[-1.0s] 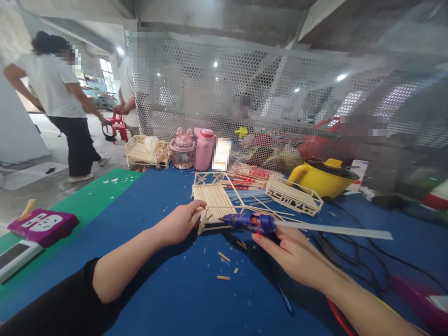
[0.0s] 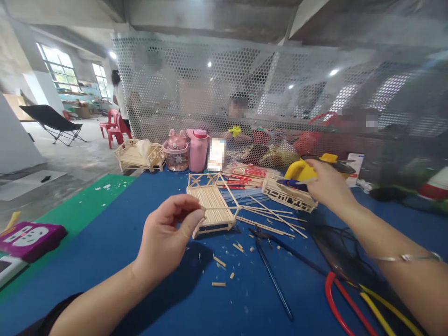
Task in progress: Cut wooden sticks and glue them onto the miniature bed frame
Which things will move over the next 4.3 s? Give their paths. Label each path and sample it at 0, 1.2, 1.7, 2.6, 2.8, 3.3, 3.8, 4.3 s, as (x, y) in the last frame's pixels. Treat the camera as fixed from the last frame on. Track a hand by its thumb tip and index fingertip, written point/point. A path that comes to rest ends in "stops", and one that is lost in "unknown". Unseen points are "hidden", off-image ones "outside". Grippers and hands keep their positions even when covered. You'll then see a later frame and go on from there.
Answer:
left hand: (201, 214)/(200, 206) (206, 221)/(203, 202) (193, 214)/(198, 208) (203, 231)/(200, 224) (202, 230)/(200, 225) (203, 230)/(200, 226) (199, 229)/(198, 227) (206, 240)/(201, 236)
right hand: (301, 177)/(296, 165) (214, 219)/(208, 224) (215, 218)/(208, 219) (213, 217)/(210, 219) (211, 217)/(209, 219) (212, 218)/(208, 219) (233, 216)/(221, 223) (232, 239)/(221, 231)

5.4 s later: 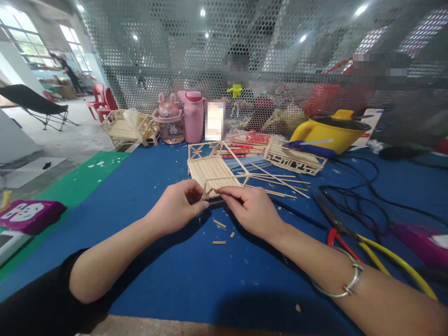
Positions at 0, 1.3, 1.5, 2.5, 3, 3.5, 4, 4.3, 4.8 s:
left hand: (207, 203)/(203, 200) (213, 191)/(213, 171) (213, 192)/(212, 174) (211, 195)/(208, 171) (208, 193)/(202, 160) (184, 167)/(181, 166) (194, 176)/(193, 173) (197, 179)/(198, 178) (201, 183)/(202, 178)
right hand: (224, 195)/(214, 192) (225, 202)/(212, 187) (226, 203)/(213, 189) (264, 175)/(259, 190) (252, 181)/(252, 184) (288, 153)/(277, 171) (280, 154)/(282, 173) (335, 146)/(332, 150) (299, 149)/(301, 146)

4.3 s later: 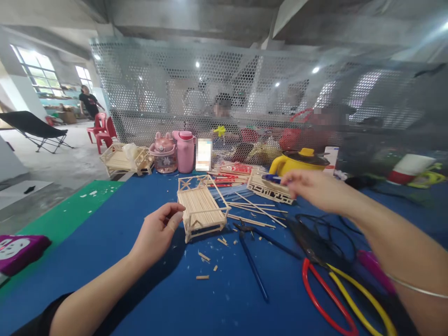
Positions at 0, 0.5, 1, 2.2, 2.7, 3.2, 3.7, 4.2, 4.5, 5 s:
blue hot glue gun: (277, 179) (277, 179) hidden (230, 215) (232, 216) (249, 217) (285, 171) (270, 180) (270, 185) (270, 185)
short wooden stick piece: (204, 256) (204, 256) (204, 256) (204, 256) (204, 256) (204, 256) (204, 256) (204, 256) (204, 256) (207, 237)
left hand: (183, 212)/(184, 211) (186, 215)/(187, 211) (195, 237)/(189, 225) (190, 233)/(188, 233) (191, 234)/(188, 233) (191, 234)/(187, 233) (192, 237)/(184, 232) (190, 237)/(185, 239) (190, 237)/(185, 239) (191, 237)/(184, 230)
right hand: (289, 186)/(289, 188) (271, 182)/(273, 180) unknown

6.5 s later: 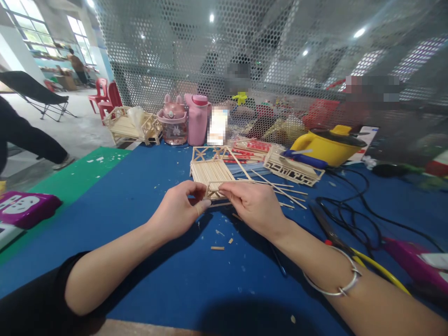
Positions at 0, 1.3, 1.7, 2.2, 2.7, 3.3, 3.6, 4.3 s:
left hand: (208, 200)/(207, 196) (212, 200)/(210, 198) (211, 200)/(211, 198) (214, 203)/(213, 190) (188, 146)/(198, 149) (219, 206)/(212, 193) (216, 190)/(213, 183) (217, 193)/(214, 190)
right hand: (224, 191)/(218, 191) (224, 192)/(217, 191) (223, 192)/(216, 192) (236, 194)/(226, 189) (241, 199)/(231, 200) (231, 204)/(224, 197) (229, 203)/(221, 195) (226, 193)/(216, 182)

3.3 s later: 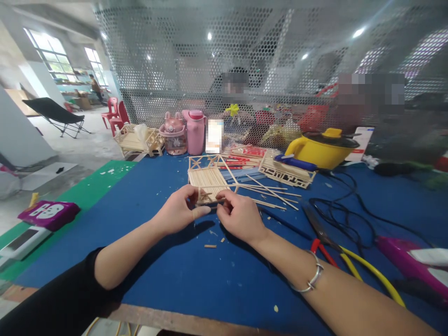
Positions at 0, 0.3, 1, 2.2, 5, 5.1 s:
blue hot glue gun: (298, 163) (298, 163) (298, 163) (298, 163) (318, 153) (304, 184)
left hand: (209, 207)/(205, 197) (206, 193)/(205, 188) (207, 196)/(206, 194) (205, 200)/(202, 181) (198, 191)/(195, 172) (202, 197)/(197, 171)
right hand: (221, 206)/(216, 200) (219, 205)/(213, 198) (215, 196)/(207, 187) (213, 196)/(207, 198) (295, 165)/(294, 165) (278, 195)/(279, 196)

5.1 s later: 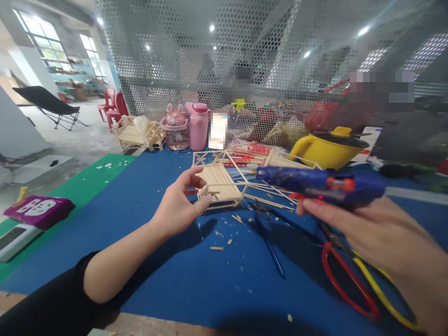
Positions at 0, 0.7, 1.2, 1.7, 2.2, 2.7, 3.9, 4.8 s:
blue hot glue gun: (326, 185) (262, 203) (258, 200) (257, 200) (258, 204) (257, 200) (333, 184) hidden
left hand: (209, 197)/(204, 168) (210, 195)/(207, 174) (209, 195)/(207, 174) (208, 196)/(206, 171) (207, 196)/(207, 173) (207, 196)/(207, 173) (192, 179)/(189, 163) (196, 178)/(194, 171)
right hand: (300, 197)/(297, 197) (258, 214)/(246, 197) (254, 212)/(242, 198) (254, 210)/(242, 195) (253, 214)/(244, 206) (253, 209)/(244, 196) (304, 190)/(298, 185) unknown

